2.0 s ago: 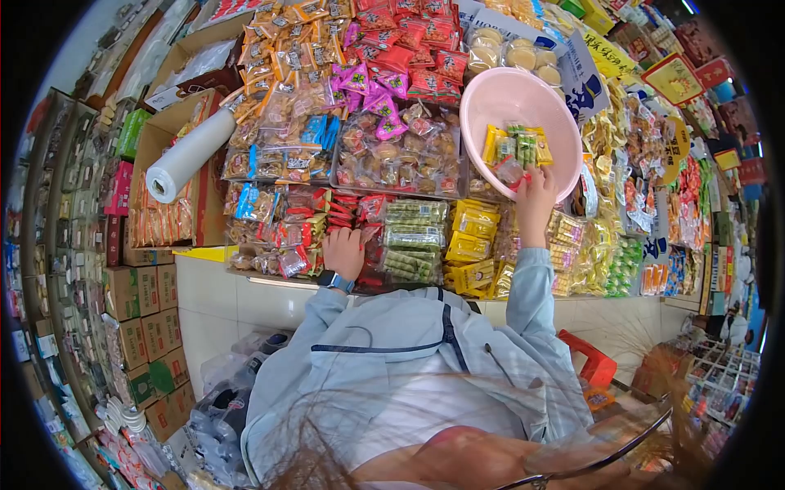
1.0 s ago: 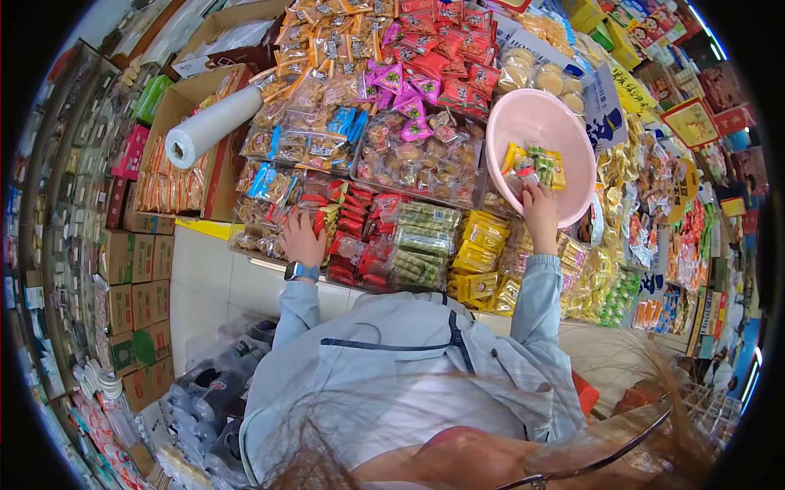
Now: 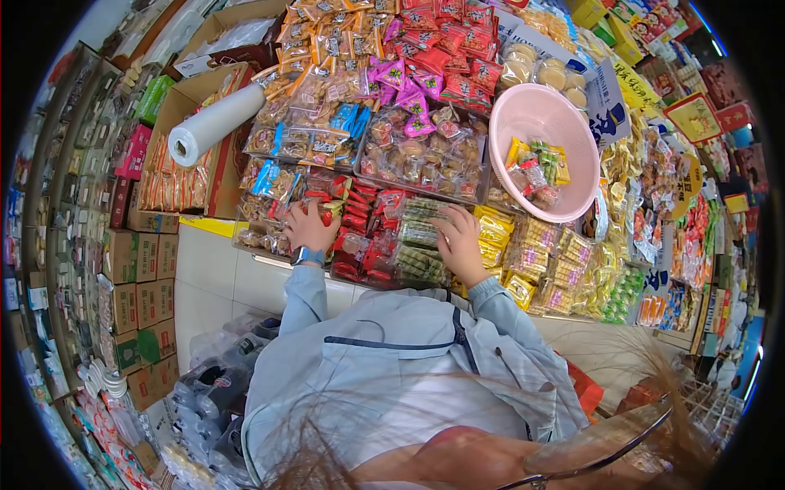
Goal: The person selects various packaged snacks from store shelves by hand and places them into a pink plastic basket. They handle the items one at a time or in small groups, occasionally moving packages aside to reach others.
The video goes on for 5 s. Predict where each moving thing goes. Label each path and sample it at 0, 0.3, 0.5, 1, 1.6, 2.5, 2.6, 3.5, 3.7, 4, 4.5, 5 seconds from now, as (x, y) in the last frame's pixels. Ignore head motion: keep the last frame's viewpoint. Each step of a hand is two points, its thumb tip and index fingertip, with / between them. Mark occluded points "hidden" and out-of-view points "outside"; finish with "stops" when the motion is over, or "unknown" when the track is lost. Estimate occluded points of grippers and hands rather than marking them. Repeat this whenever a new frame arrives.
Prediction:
blue-edged clear snack packet: (275, 181) (275, 181) (275, 181) (273, 174) (428, 205) (559, 184) (558, 183) stops
clear packet of brown snacks: hidden hidden hidden hidden (290, 178) (267, 181) (265, 182) (431, 195) (510, 176) (533, 173) (528, 170) (536, 182)
left hand: (332, 220)/(314, 202) (335, 210)/(323, 199) (334, 205)/(319, 196) (285, 181)/(253, 181) (421, 227)/(403, 184) (283, 191)/(253, 189) (278, 185)/(247, 188) (420, 215)/(408, 180) (377, 195)/(371, 173) (292, 191)/(273, 183) (303, 161)/(280, 149) (338, 151)/(310, 136)
right hand: (441, 234)/(433, 222) (443, 234)/(435, 222) (443, 236)/(436, 224) (447, 234)/(440, 223) (428, 229)/(436, 197) (541, 191)/(565, 176) (543, 190)/(569, 176) (431, 218)/(443, 188) (507, 193)/(524, 171) (533, 185)/(547, 166) stops

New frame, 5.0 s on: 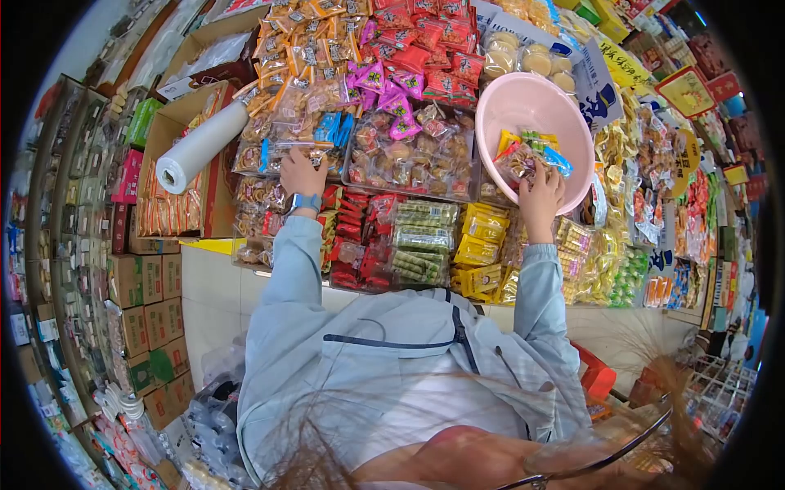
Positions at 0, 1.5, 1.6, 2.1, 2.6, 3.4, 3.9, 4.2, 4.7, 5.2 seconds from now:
red snack packet: hidden hidden hidden hidden hidden (431, 108) (524, 126) (519, 158) (512, 157) (512, 157)
left hand: (324, 162)/(295, 149) (432, 268)/(428, 230) (432, 267)/(428, 230) (434, 255)/(426, 222) (437, 99)/(447, 81) (423, 98)/(421, 92) (508, 124)/(515, 116) (510, 166)/(518, 154) (455, 102)/(460, 85) (454, 82)/(455, 79)
right hand: (525, 182)/(538, 162) (474, 227)/(472, 208) (471, 230)/(472, 209) (470, 231)/(470, 210) (466, 246)/(466, 226) (470, 243)/(467, 231) (467, 245)/(466, 233) (467, 248)/(465, 236) (465, 251)/(464, 234) (463, 258)/(462, 235)

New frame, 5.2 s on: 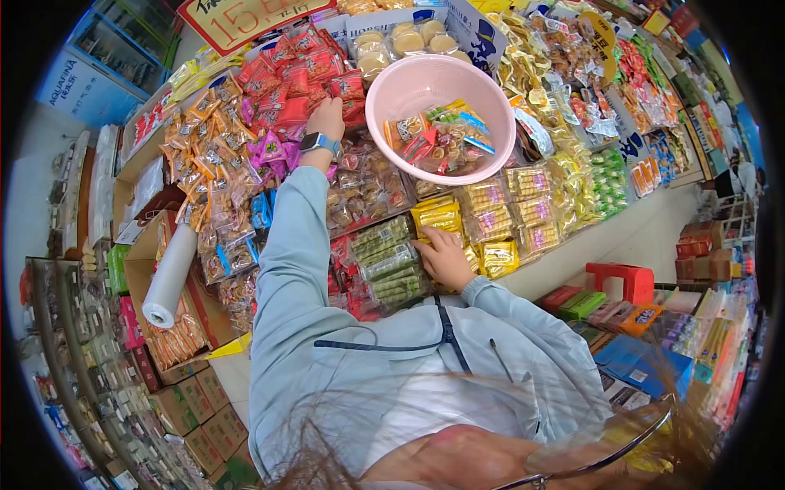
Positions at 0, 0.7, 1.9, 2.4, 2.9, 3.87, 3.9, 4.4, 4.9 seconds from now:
blue-edged clear snack packet: (475, 130) (475, 130) (475, 130) (475, 130) (475, 130) (475, 130) (475, 130) (473, 137) (447, 130)
clear packet of brown snacks: (456, 148) (456, 148) (456, 148) (456, 148) (461, 143) (247, 320) (244, 322) (243, 317) (251, 342)
red snack packet: (329, 100) (430, 123) (422, 120) stops
left hand: (338, 111)/(337, 107) (409, 140)/(411, 134) (407, 132)/(402, 121) (383, 186)/(382, 168) (389, 276)/(380, 259) (244, 319)/(238, 321) (240, 322)/(235, 324) (241, 319)/(230, 321) (294, 289)/(270, 283)
right hand: (429, 261)/(415, 242) (427, 260)/(416, 242) (426, 260)/(416, 244) (433, 243)/(422, 226) (459, 151)/(462, 129) (444, 171)/(441, 153) (455, 160)/(454, 142) (482, 160)/(475, 139) (462, 160)/(464, 153)

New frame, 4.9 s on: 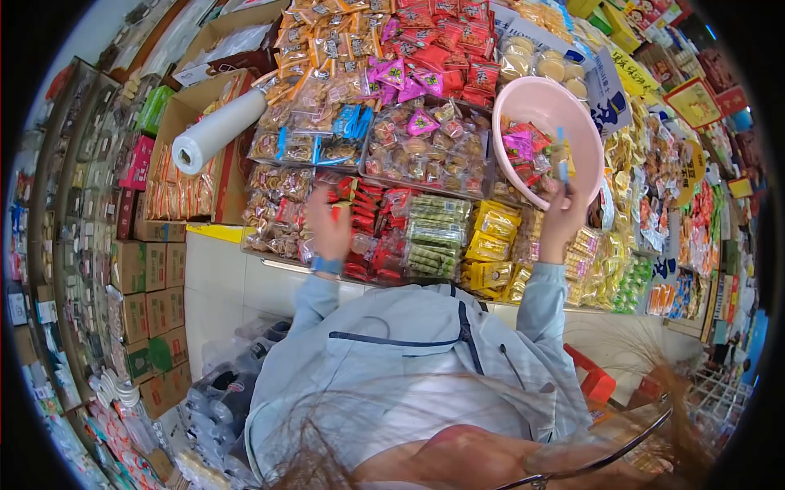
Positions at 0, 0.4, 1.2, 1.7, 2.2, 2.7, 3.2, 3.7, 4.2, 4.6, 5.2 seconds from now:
blue-edged clear snack packet: (561, 157) (366, 177) (343, 142) stops
small red-edged clear snack packet: hidden hidden hidden hidden (533, 176) (532, 175) (531, 173) (426, 221) (393, 205) hidden hidden
magenta triangular snack packet: (519, 146) (519, 146) (519, 146) (519, 146) (519, 146) (519, 146) (519, 146) (519, 146) (519, 146) (515, 147) (430, 86)
left hand: (344, 206)/(325, 187) (371, 192)/(365, 181) (339, 142)/(322, 147) (342, 172)/(319, 159) (397, 216)/(402, 207) (378, 230)/(370, 203) (377, 230)/(370, 203) (433, 234)/(421, 193) (392, 238)/(377, 208) stops
right hand: (560, 187)/(565, 183) (439, 233)/(430, 221) (537, 176)/(545, 158) (539, 171)/(553, 157) (409, 243)/(405, 221) (529, 178)/(537, 176) (539, 173)/(539, 169) (441, 215)/(437, 207) (515, 172)/(513, 163) (519, 161)/(518, 142) (431, 120)/(429, 94)

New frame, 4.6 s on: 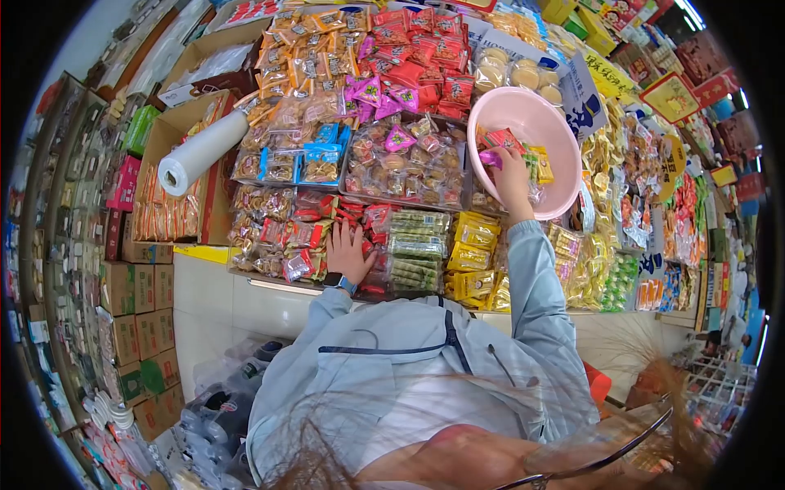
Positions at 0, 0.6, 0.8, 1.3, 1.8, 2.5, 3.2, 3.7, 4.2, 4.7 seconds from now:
orange-edged clear snack packet: hidden hidden hidden hidden hidden hidden hidden (488, 101) (505, 127) (393, 207)
red snack packet: (504, 141) (504, 141) (504, 141) (505, 143) (478, 117) (443, 121) stops
red snack packet: (508, 144) (508, 144) (508, 144) (508, 144) (499, 136) (486, 125) (447, 77) (433, 96) stops
magenta triangular snack packet: (491, 157) (405, 102) (401, 123) stops
right hand: (496, 170)/(493, 152) (408, 135)/(404, 110) (409, 151)/(399, 124) (485, 173)/(501, 143) (482, 116)/(484, 103) (481, 102)/(490, 88) (446, 85)/(458, 60) (485, 105)/(488, 86) (499, 137)/(503, 119) (390, 228)/(391, 198)

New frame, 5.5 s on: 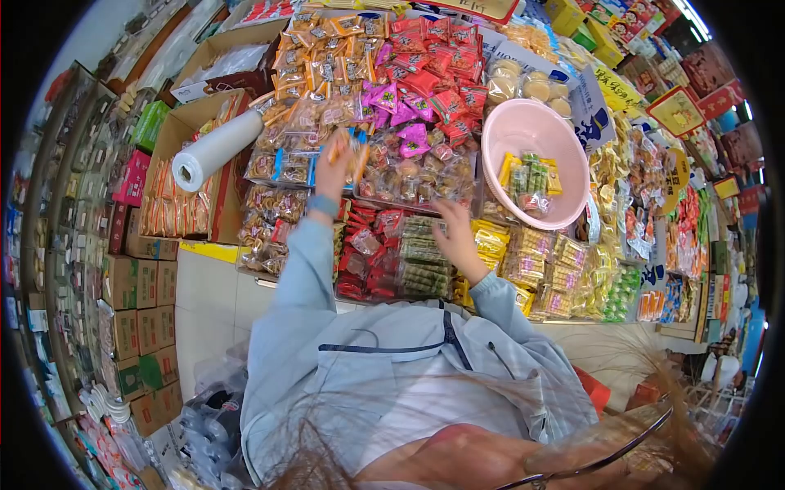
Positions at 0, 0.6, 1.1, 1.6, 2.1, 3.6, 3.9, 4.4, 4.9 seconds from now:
orange-edged clear snack packet: (348, 153) (324, 77) hidden hidden hidden hidden hidden hidden hidden
clear packet of green rolls: (537, 176) (537, 176) (537, 176) (537, 176) (537, 176) (535, 167) (533, 172) (536, 172) (442, 234)
left hand: (350, 151)/(341, 135) (331, 80)/(318, 74) (404, 200)/(396, 169) (415, 245)/(408, 217) (417, 249)/(405, 223) (423, 288)/(406, 271) (423, 291)/(405, 276) (422, 291)/(405, 275) (422, 285)/(405, 268)
right hand: (434, 226)/(435, 202) (533, 216)/(543, 204) (516, 202)/(528, 187) (515, 203)/(526, 192) (518, 204)/(525, 193) (531, 189)/(524, 157) (535, 188)/(535, 160) (539, 185)/(541, 161) (457, 251)/(450, 227)

